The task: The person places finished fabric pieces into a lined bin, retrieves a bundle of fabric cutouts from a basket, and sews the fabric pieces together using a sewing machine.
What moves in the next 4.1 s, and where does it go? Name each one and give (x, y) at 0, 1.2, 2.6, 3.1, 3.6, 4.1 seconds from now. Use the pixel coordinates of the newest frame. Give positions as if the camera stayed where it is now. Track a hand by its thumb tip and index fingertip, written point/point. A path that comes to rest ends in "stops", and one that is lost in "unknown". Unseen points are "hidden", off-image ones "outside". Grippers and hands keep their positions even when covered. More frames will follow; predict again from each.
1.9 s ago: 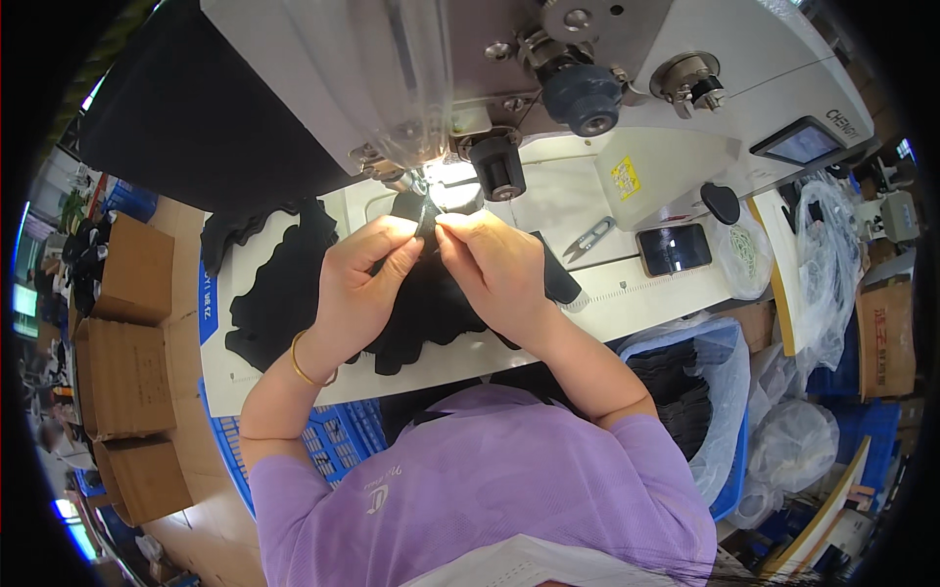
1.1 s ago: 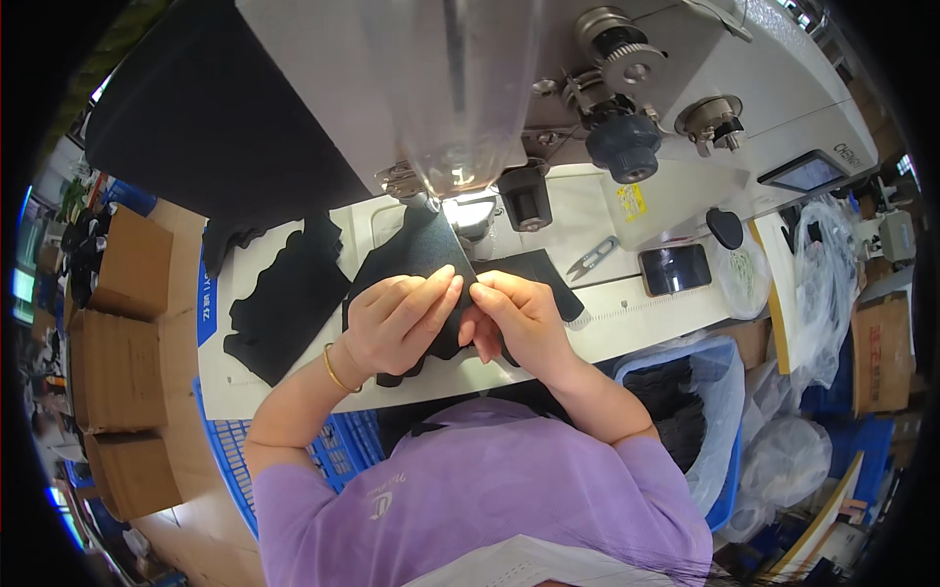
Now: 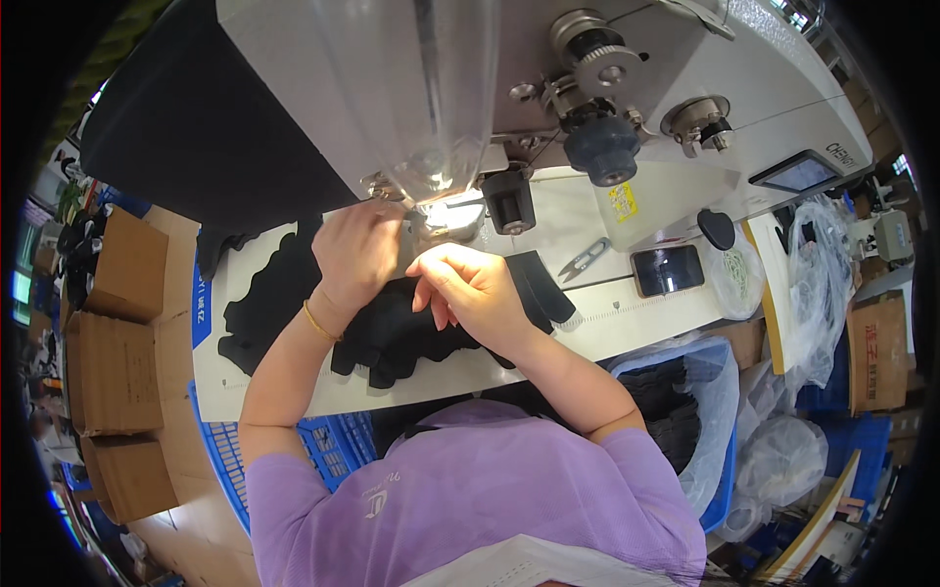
black scalloped fabric piece: (367, 235) (395, 296) (356, 227) (369, 231) (279, 287) (279, 290)
left hand: (392, 219)/(392, 204) (405, 231)/(406, 216) (378, 231)/(398, 207) (408, 259)/(380, 183) (306, 296)/(285, 233) (289, 306)/(289, 250)
right hand: (428, 262)/(413, 281) (424, 276)/(420, 286) (438, 264)/(431, 282) (483, 325)/(495, 292) stops

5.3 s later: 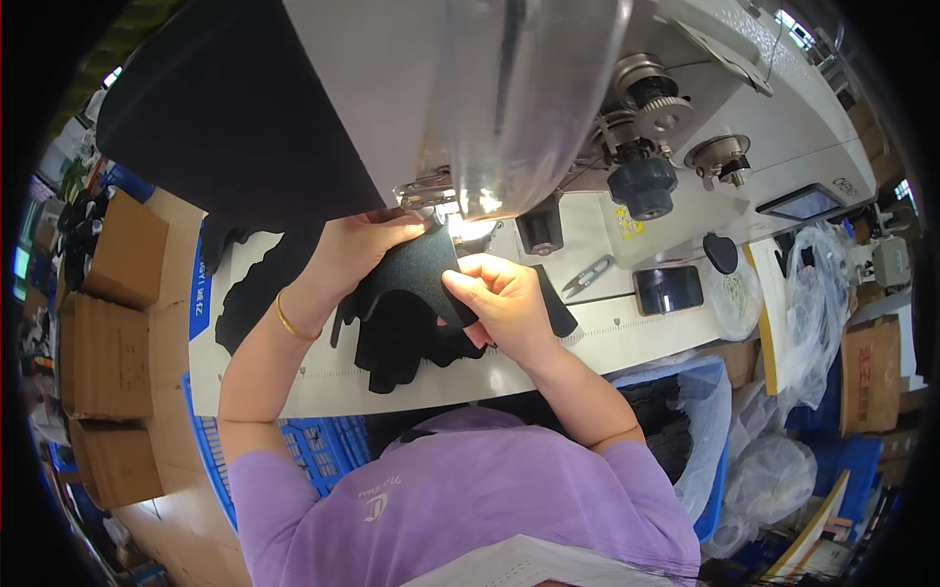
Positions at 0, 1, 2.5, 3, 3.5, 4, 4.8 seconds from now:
black scalloped fabric piece: (404, 274) (401, 250) (408, 305) (416, 297) (402, 262) (368, 231) (291, 268)
left hand: (418, 224)/(422, 214) (412, 264)/(427, 244) (423, 243)/(422, 236) (416, 234)/(413, 228) (408, 299)/(429, 262) (389, 240)/(415, 218) (302, 235)/(294, 217)
right hand: (450, 277)/(443, 285) (451, 255)/(441, 279) (440, 288)/(431, 302) (449, 281)/(435, 297) (452, 265)/(441, 289) (450, 269)/(438, 285) (516, 316)/(514, 280)

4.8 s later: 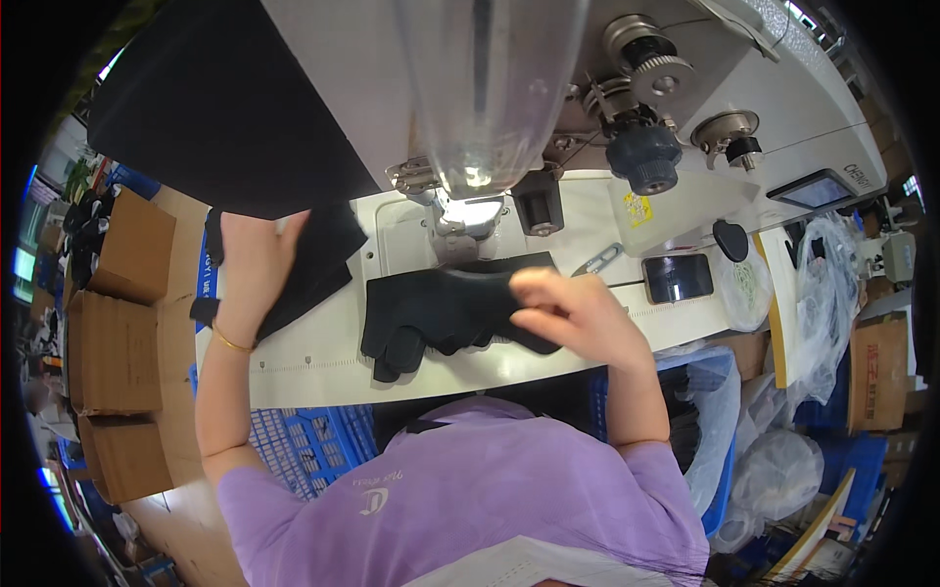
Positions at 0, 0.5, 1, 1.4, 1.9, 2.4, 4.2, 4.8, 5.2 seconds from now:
black scalloped fabric piece: (294, 257) (278, 276) (278, 276) (278, 276) (278, 276) (278, 276) (278, 276) (278, 276) hidden
black scalloped fabric piece: (458, 304) (413, 259) (417, 248) (415, 242) (379, 225) (399, 269) (381, 227) (377, 224) (316, 252)
left hand: (305, 224)/(297, 206) (418, 209)/(422, 204) (409, 213)/(404, 196) (424, 282)/(440, 263) (417, 221)/(426, 206) (376, 235)/(369, 189) (404, 244)/(425, 216) (361, 190)/(364, 192) (305, 199)/(293, 193)
right hand: (524, 304)/(521, 268) (453, 245)/(454, 262) (468, 260)/(457, 274) (461, 262)/(448, 283) (451, 253)/(438, 266) (404, 348)/(377, 323) (454, 248)/(446, 266) (532, 287)/(554, 265) (537, 284)/(555, 263)

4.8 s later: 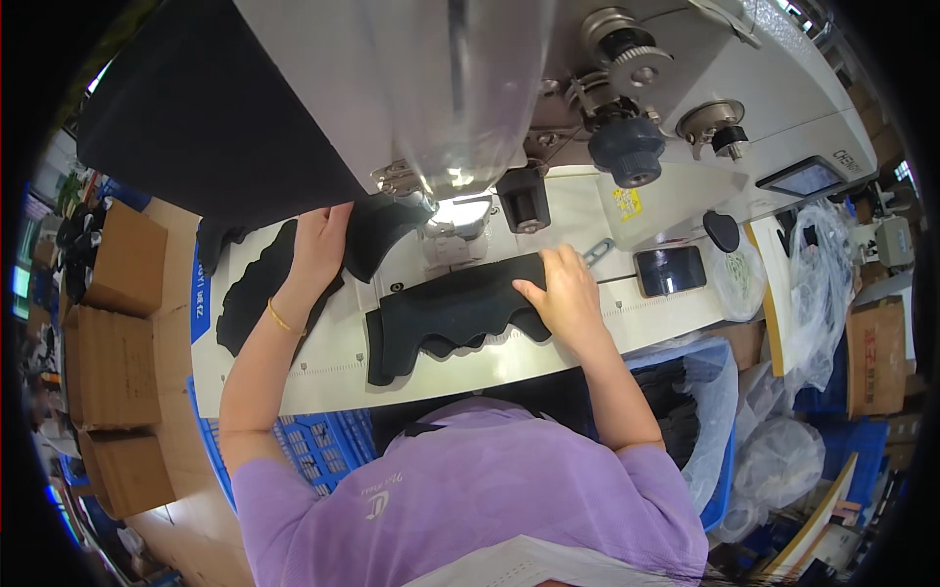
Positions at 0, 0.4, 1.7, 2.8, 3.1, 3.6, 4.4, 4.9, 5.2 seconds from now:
black scalloped fabric piece: (367, 227) (308, 257) (273, 285) stops
black scalloped fabric piece: (463, 302) (463, 302) (408, 260) (398, 235) (367, 226) (355, 248) (406, 290) (412, 265) (389, 249)
left hand: (350, 194)/(354, 197) (295, 206)/(284, 200) (420, 220)/(419, 208) (409, 256)/(427, 239) (405, 227)/(416, 209) (350, 219)/(350, 190) (406, 211)/(414, 215) (415, 304)/(432, 274) (400, 275)/(425, 248)
right hand: (524, 284)/(545, 262) (528, 281)/(545, 259) (458, 266)/(446, 276) (444, 242)/(431, 258) (442, 248)/(426, 262) (394, 348)/(366, 333) (419, 256)/(423, 273) (462, 280)/(453, 304) (450, 249)/(439, 273)

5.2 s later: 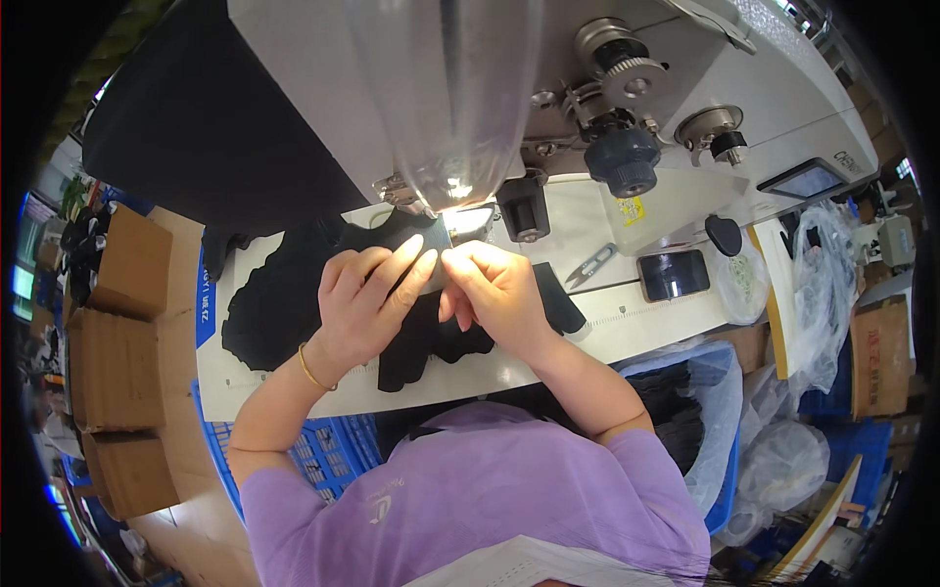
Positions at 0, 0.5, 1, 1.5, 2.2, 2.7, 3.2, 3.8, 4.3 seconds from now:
black scalloped fabric piece: (389, 257) (361, 230) (370, 239) (275, 292) stops
black scalloped fabric piece: (453, 325) (453, 325) (453, 325) (480, 317) (409, 301) (411, 264) (406, 258) (363, 234) (346, 241)
left hand: (401, 283)/(426, 256) (392, 235)/(408, 214) (353, 208)/(351, 214) (472, 313)/(473, 284) (409, 243)/(410, 237) (412, 224)/(414, 206) (425, 303)/(441, 284) (404, 232)/(415, 215) (408, 222)/(410, 209)
right hand: (450, 257)/(440, 280) (460, 262)/(449, 274) (529, 299)/(549, 268) (526, 304)/(535, 293) (460, 294)/(451, 300) (465, 266)/(453, 279) (462, 283)/(453, 298) (452, 259)/(435, 273) (442, 270)/(427, 284)

